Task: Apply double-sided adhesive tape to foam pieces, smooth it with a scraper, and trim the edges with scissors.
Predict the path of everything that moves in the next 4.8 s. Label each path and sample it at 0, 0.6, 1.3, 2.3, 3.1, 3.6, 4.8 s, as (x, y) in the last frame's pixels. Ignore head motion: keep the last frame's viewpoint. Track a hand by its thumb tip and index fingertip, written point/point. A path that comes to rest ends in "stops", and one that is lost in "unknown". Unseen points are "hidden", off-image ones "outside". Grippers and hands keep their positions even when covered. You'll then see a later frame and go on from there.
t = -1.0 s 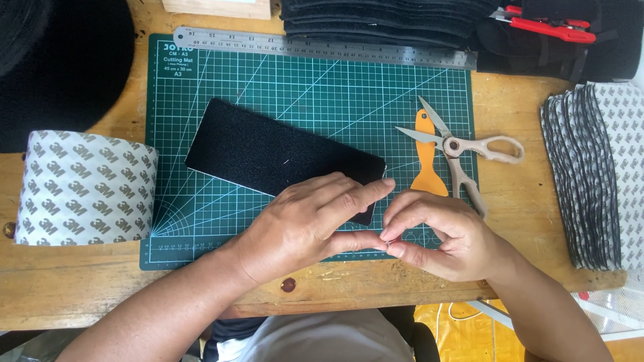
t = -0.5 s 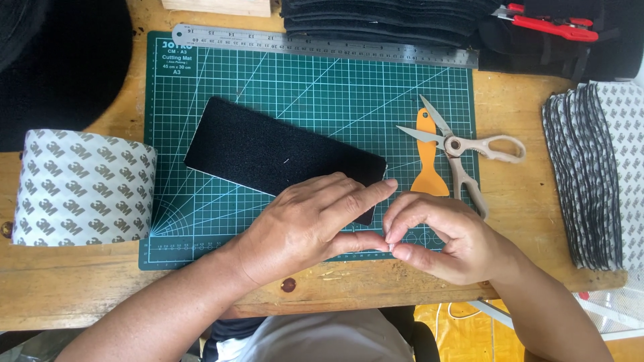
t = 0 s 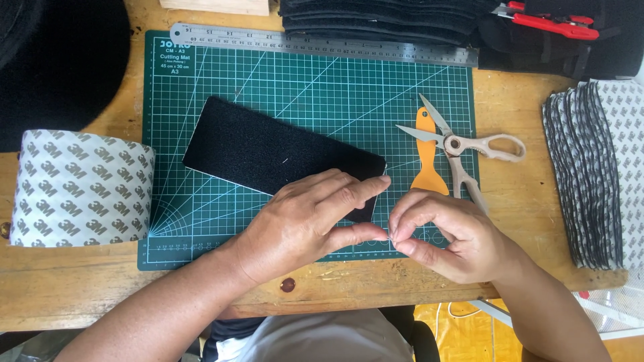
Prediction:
tiny scrap of adhesive tape: (391, 237) (390, 229) (389, 232) (398, 225) (387, 225) (388, 227) (382, 230)
left hand: (382, 240)/(384, 183) (383, 236)/(376, 212) (384, 239)/(376, 212) (378, 223)/(388, 204) (383, 231)/(388, 225) (381, 230)/(390, 229) (382, 232)/(385, 241)
right hand: (401, 244)/(397, 238) (402, 232)/(399, 222) (395, 236)/(390, 224) (403, 227)/(404, 221) (389, 236)/(393, 229) (386, 233)/(399, 220) (376, 237)/(384, 222)

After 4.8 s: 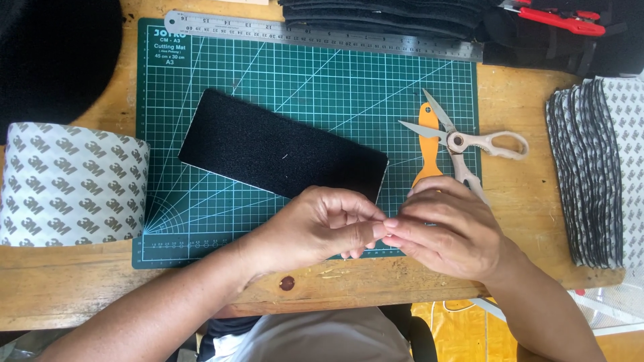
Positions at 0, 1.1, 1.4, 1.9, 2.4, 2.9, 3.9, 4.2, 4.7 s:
left hand: (386, 232)/(389, 240) (380, 218)/(394, 220) (386, 242)/(393, 234) (385, 236)/(392, 230) (375, 225)/(374, 230) (386, 229)/(397, 229) (384, 237)/(389, 229) stops
right hand: (380, 236)/(389, 221) (385, 226)/(396, 221) (383, 233)/(398, 233) (389, 245)/(396, 228) (406, 243)/(392, 218) (406, 226)/(403, 214) (398, 234)/(399, 222) (391, 234)/(401, 229) (386, 237)/(396, 230)

